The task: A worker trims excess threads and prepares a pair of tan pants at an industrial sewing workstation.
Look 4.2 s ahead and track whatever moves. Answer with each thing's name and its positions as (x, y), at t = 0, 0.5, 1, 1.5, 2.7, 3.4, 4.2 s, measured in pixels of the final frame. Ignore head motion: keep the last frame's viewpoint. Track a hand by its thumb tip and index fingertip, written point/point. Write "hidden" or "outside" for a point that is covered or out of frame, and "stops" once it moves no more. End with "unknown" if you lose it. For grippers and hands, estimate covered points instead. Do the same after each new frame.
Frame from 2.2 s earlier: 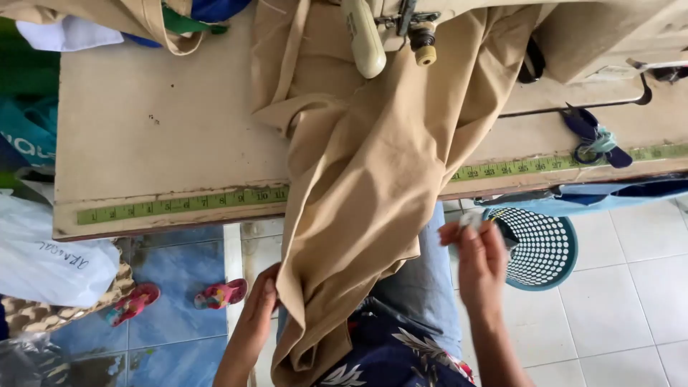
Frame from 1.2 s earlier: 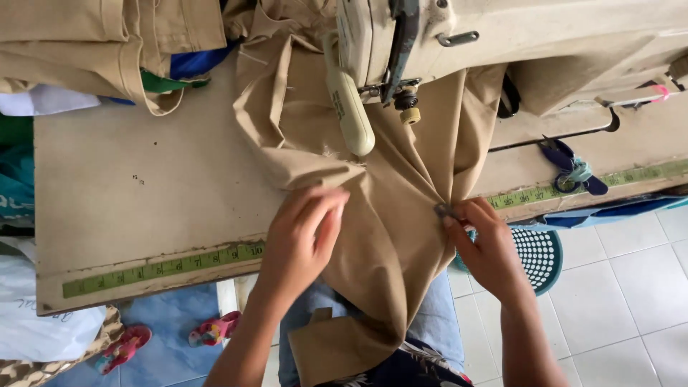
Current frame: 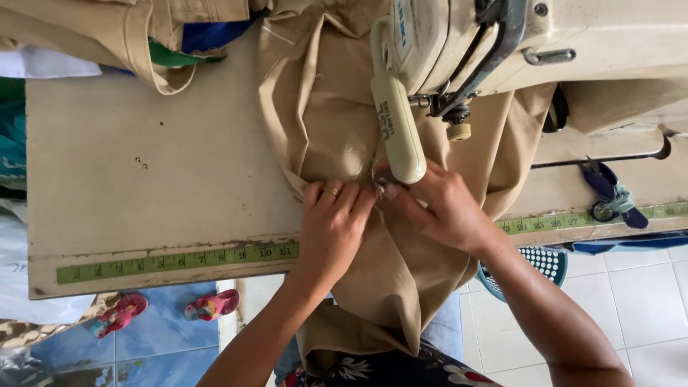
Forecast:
small razor blade: (381, 188) (379, 184) (374, 189) (374, 196) (364, 218) (372, 224) (360, 243)
left hand: (371, 194)/(371, 196) (367, 202)/(371, 207) (359, 214)/(357, 218) (333, 219)/(347, 234) (358, 237)/(350, 243) (328, 251)/(335, 256) (342, 261)/(333, 275)
right hand: (386, 188)/(387, 179) (385, 185)/(386, 173) (381, 193)/(382, 185) (383, 204)/(390, 206) (368, 227)/(373, 218) (377, 235)/(378, 235) (367, 253)/(370, 254)

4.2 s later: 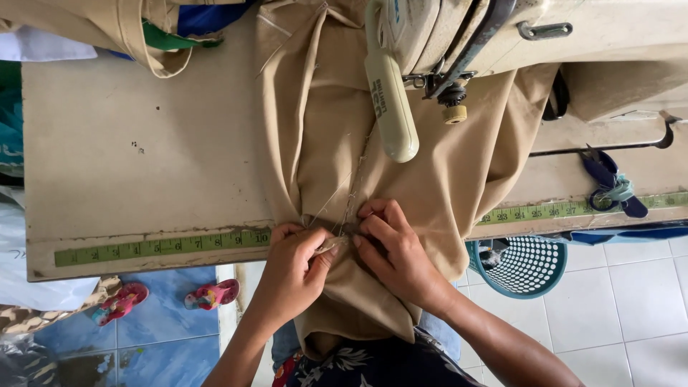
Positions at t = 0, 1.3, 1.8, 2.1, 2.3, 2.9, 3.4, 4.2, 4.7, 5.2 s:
tan pants: (371, 177) (362, 179) (363, 182) (362, 184) (364, 183) (367, 191) (372, 195) (389, 190) (379, 196) (377, 198)
small razor blade: (351, 229) (360, 249) (333, 259) (333, 264) (334, 272) (442, 258) (451, 273) (468, 246) (369, 275) (362, 274)
left hand: (333, 247)/(324, 260) (328, 274)/(319, 278) (320, 275)/(291, 293) (311, 286)/(274, 296) (297, 285)/(264, 297) (350, 299)/(330, 307) (352, 291)/(339, 302) (375, 268)/(372, 262) (347, 290)/(341, 298) (348, 289)/(341, 300)
right hand: (358, 238)/(361, 240) (361, 256)/(357, 260) (338, 268)/(342, 270) (337, 274)/(344, 276) (339, 282)/(348, 284) (444, 263)/(447, 265) (451, 284)/(452, 278) (472, 252)/(468, 256) (372, 283)/(376, 287) (364, 287)/(368, 286)

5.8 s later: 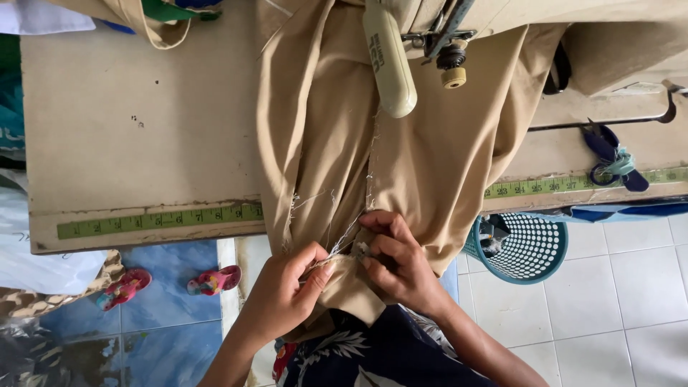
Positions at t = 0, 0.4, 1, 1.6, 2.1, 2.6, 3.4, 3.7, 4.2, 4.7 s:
tan pants: (376, 167) (375, 168) (372, 177) (375, 171) (386, 148) (385, 148) (398, 153) (407, 164) (399, 151) (381, 142)
small razor blade: (361, 250) (370, 255) (361, 284) (426, 223) (435, 137) (328, 266) (410, 290) (445, 300) (405, 235) (365, 189)
left hand: (333, 267)/(323, 277) (355, 281)/(331, 272) (343, 294)/(310, 309) (353, 269)/(338, 276) (378, 171)/(367, 185) (368, 150)/(367, 158) (375, 155)/(372, 159) (340, 162)/(342, 154) (381, 203)/(366, 210) (350, 199)/(349, 206)
right hand: (364, 262)/(372, 264) (375, 261)/(377, 269) (369, 290)/(374, 291) (429, 232)/(440, 248) (435, 139)/(442, 145) (346, 260)/(348, 266) (391, 288)/(387, 281) (450, 307)/(451, 305) (407, 245)/(401, 250) (366, 198)/(377, 201)

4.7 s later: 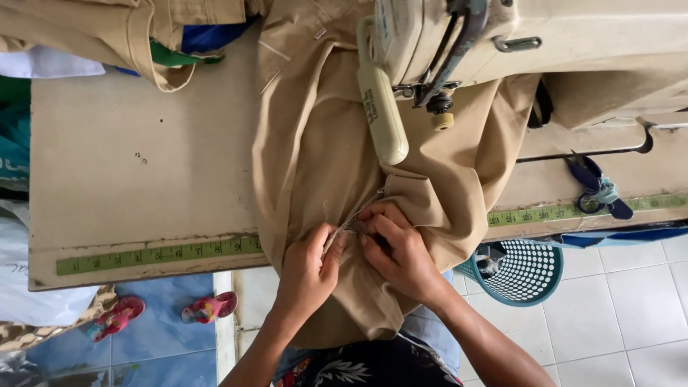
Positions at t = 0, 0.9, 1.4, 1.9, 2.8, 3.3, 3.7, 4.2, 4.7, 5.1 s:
tan pants: (374, 183) (372, 186) (373, 192) (377, 201) (375, 201) (375, 202) (374, 204) (377, 198) (378, 177) (387, 175)
small razor blade: (359, 228) (349, 237) (362, 237) (368, 277) (365, 296) (368, 298) (363, 305) (400, 257) hidden hidden
left hand: (345, 237)/(344, 243) (319, 255)/(322, 260) (342, 281)/(319, 290) (352, 296)/(339, 304) (339, 306)/(329, 314) (328, 314)/(321, 319) (326, 316)/(319, 322) (355, 299)/(351, 294) (351, 195)/(342, 195) (402, 217)/(392, 188)
right hand: (361, 237)/(371, 239) (351, 248)/(361, 250) (366, 245)/(371, 251) (372, 293)/(381, 300) (367, 308)/(379, 316) (372, 313)/(380, 314) (367, 318)/(383, 325) (401, 271)/(398, 267) (432, 143)/(442, 144) (447, 110)/(451, 110)

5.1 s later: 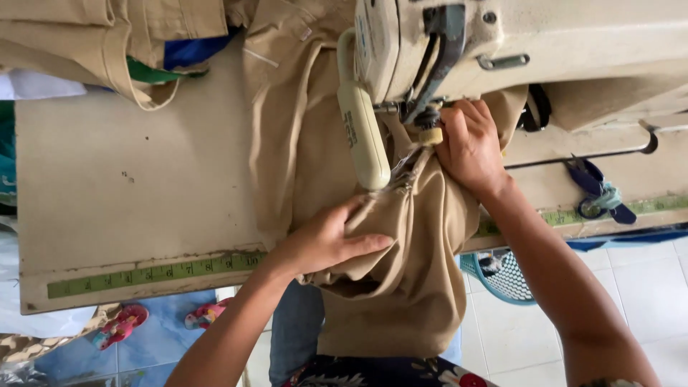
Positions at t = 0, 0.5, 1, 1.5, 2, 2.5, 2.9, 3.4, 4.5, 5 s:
tan pants: (376, 193) (397, 207) (396, 210) (404, 220) (392, 205) (390, 209) (392, 212) (398, 255) (409, 220) (411, 219)
left hand: (391, 242)/(383, 207) (399, 203)/(407, 188) (406, 253)/(414, 236) (417, 263)/(423, 252) (406, 258)/(408, 239) (408, 266)/(411, 247) (394, 267)/(402, 234) (353, 199)/(353, 183) (389, 258)/(380, 255) (393, 252)/(386, 251)
right hand: (438, 123)/(443, 122) (341, 376)/(343, 374) (321, 328)/(334, 322) (537, 219)/(563, 204) (311, 316)/(327, 299) (329, 290)/(332, 284) (345, 340)/(346, 330) outside (484, 269)/(528, 238) (537, 213)/(554, 214)

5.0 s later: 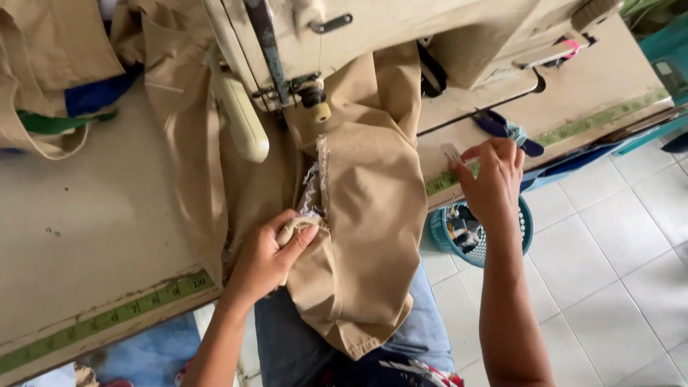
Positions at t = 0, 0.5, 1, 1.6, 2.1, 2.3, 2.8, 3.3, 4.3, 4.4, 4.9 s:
tan pants: (328, 193) (311, 194) (299, 187) (300, 189) (299, 191) (297, 194) (304, 196) (299, 196) stops
small razor blade: (451, 155) (341, 218) (319, 214) (319, 222) (316, 238) (322, 229) (327, 249) (319, 252) (310, 273) (325, 246) (344, 141)
left hand: (317, 228)/(314, 231) (314, 235)/(310, 242) (298, 246)/(301, 245) (291, 252)/(296, 253) (276, 260)/(284, 265) (275, 271)/(280, 270) (312, 269)/(305, 267) (301, 273)/(295, 277) (241, 304)/(244, 304) (243, 296)/(238, 300) (302, 261)/(306, 263)
right hand: (454, 164)/(469, 162) (334, 236)/(335, 231) (314, 221)/(328, 223) (318, 232)/(324, 232) (321, 249)/(328, 252) (318, 240)/(337, 243) (327, 259)/(335, 263) (318, 264)/(329, 267) (308, 288)/(309, 287) (323, 262)/(324, 262) (336, 154)/(334, 160)

